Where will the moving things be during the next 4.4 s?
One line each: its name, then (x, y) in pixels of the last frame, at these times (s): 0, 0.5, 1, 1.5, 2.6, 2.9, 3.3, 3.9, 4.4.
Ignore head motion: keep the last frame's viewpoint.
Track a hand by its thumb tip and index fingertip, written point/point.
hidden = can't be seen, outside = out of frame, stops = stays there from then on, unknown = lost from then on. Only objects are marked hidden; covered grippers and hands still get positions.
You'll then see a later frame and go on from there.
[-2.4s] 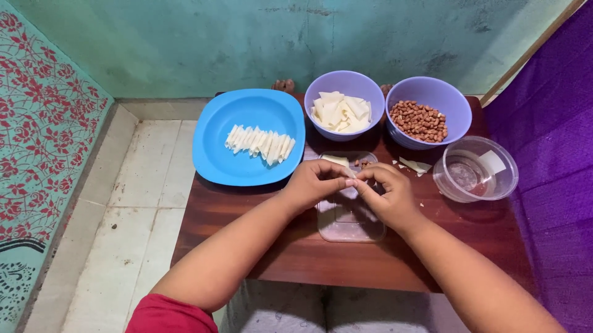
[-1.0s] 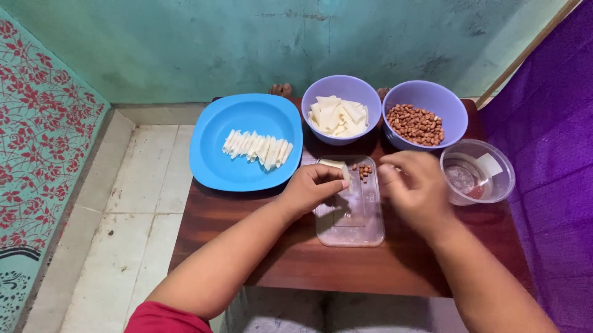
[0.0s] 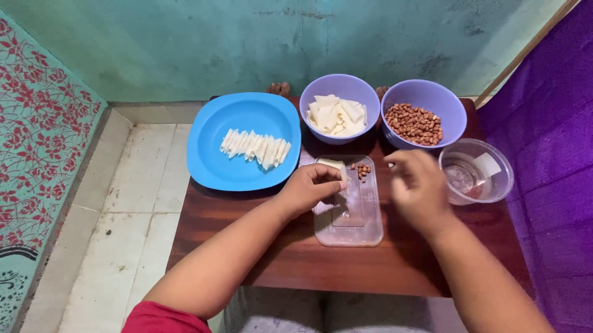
left hand: (340, 186)/(342, 180) (339, 183)/(340, 177) (338, 183)/(340, 176) (339, 187)/(343, 179) (340, 190)/(343, 183) (338, 188)/(341, 182) (329, 180)/(332, 172) (249, 150)/(251, 150) (245, 147)/(249, 150)
right hand: (400, 177)/(388, 162) (364, 186)/(355, 178) (345, 189)/(346, 173) (347, 185)/(345, 180) (348, 187)/(354, 178) (347, 185)/(350, 184) (346, 185)/(348, 179) stops

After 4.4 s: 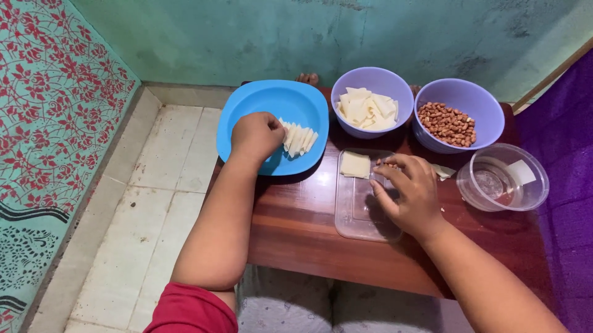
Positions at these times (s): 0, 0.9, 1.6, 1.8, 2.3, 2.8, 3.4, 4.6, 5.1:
thin white pastry wrapper: (355, 165) (355, 165) (355, 165) (355, 165) (365, 165) (367, 169) (370, 168) (372, 179) (370, 174)
left hand: (275, 131)/(278, 134) (353, 172)/(353, 170) (355, 170)/(352, 170) (354, 170)/(354, 167) (365, 175)/(363, 172) (362, 167)/(361, 165) (366, 177)/(365, 172) (370, 173)/(371, 173) (366, 170)/(366, 165)

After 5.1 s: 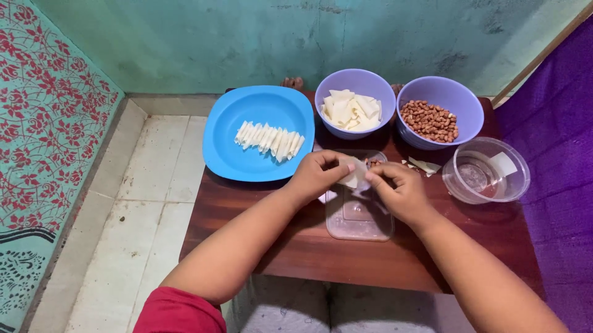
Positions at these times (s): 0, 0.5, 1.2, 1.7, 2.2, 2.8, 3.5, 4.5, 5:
left hand: (350, 169)/(351, 165) (355, 182)/(356, 173) (346, 168)/(346, 164) (348, 168)/(348, 165) (358, 178)/(360, 173) (359, 174)/(356, 169) (357, 171)/(354, 167) (355, 184)/(357, 172) (353, 178)/(355, 171)
right hand: (367, 175)/(366, 178) (367, 177)/(369, 176) (378, 178)/(380, 176) (378, 177)/(384, 175) (366, 182)/(368, 177) (366, 181)/(367, 178) stops

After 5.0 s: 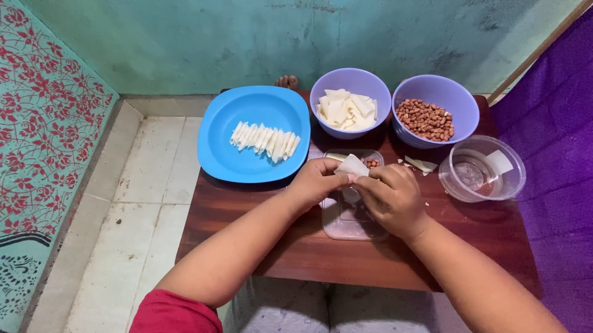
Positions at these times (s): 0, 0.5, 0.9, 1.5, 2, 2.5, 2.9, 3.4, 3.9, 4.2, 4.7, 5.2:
left hand: (348, 178)/(350, 170) (346, 179)/(351, 171) (348, 180)/(354, 175) (352, 187)/(352, 176) (348, 184)/(349, 179) (355, 187)/(353, 176) (353, 175)/(352, 171) (349, 168)/(344, 174) (356, 177)/(347, 180) (358, 183)/(346, 182) (348, 180)/(349, 170) (350, 185)/(351, 177)
right hand: (358, 182)/(359, 182) (358, 183)/(357, 181) (360, 182)/(361, 183) (366, 175)/(364, 174) (359, 180)/(360, 178) (359, 179)/(361, 176) (358, 179)/(355, 172) (364, 182)/(361, 159) (359, 178)/(357, 174) stops

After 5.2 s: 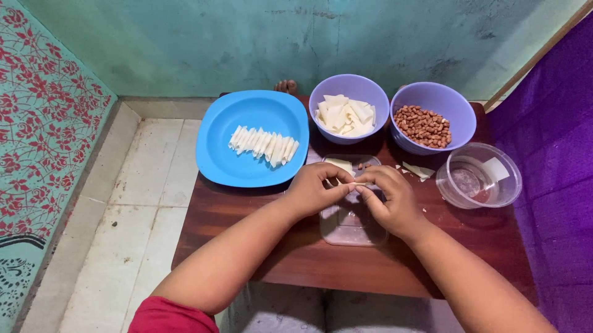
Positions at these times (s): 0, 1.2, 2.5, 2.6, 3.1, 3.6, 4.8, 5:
thin white pastry wrapper: hidden hidden (339, 184) (339, 184) (339, 184) (346, 187) (359, 176) (371, 176)
left hand: (349, 191)/(350, 183) (348, 184)/(349, 177) (252, 146)/(256, 148) (252, 145)/(255, 146) (276, 134)/(276, 126) (339, 193)/(337, 187) (346, 187)/(346, 185) (352, 190)/(351, 192)
right hand: (357, 185)/(356, 180) (358, 188)/(356, 183) (352, 190)/(350, 179) (351, 190)/(351, 179) (358, 186)/(354, 179) (351, 191)/(353, 190) (371, 172)/(373, 173) (373, 168)/(375, 171)

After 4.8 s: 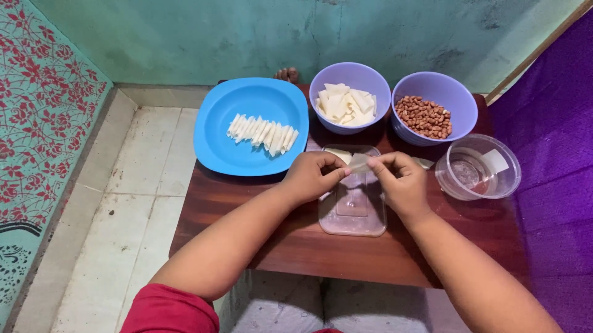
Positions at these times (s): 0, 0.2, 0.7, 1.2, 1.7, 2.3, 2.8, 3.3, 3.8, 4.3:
thin white pastry wrapper: (358, 164) (370, 164) (353, 169) (349, 171) (341, 156) (344, 161) (347, 162) stops
left hand: (345, 175)/(345, 173) (351, 178)/(350, 180) (344, 169)/(347, 167) (348, 173)/(350, 163) (336, 157)/(338, 154) (341, 166)/(342, 159) (341, 164)/(344, 163) (342, 165)/(347, 165) (342, 166)/(346, 166) (345, 170)/(347, 169)
right hand: (370, 160)/(372, 161) (372, 156)/(374, 159) (362, 171)/(361, 155) (356, 181)/(357, 181) (375, 168)/(374, 163) (372, 176)/(369, 172) (363, 173)/(359, 166) (352, 179)/(348, 177) (352, 179)/(347, 178) (353, 179)/(352, 176)

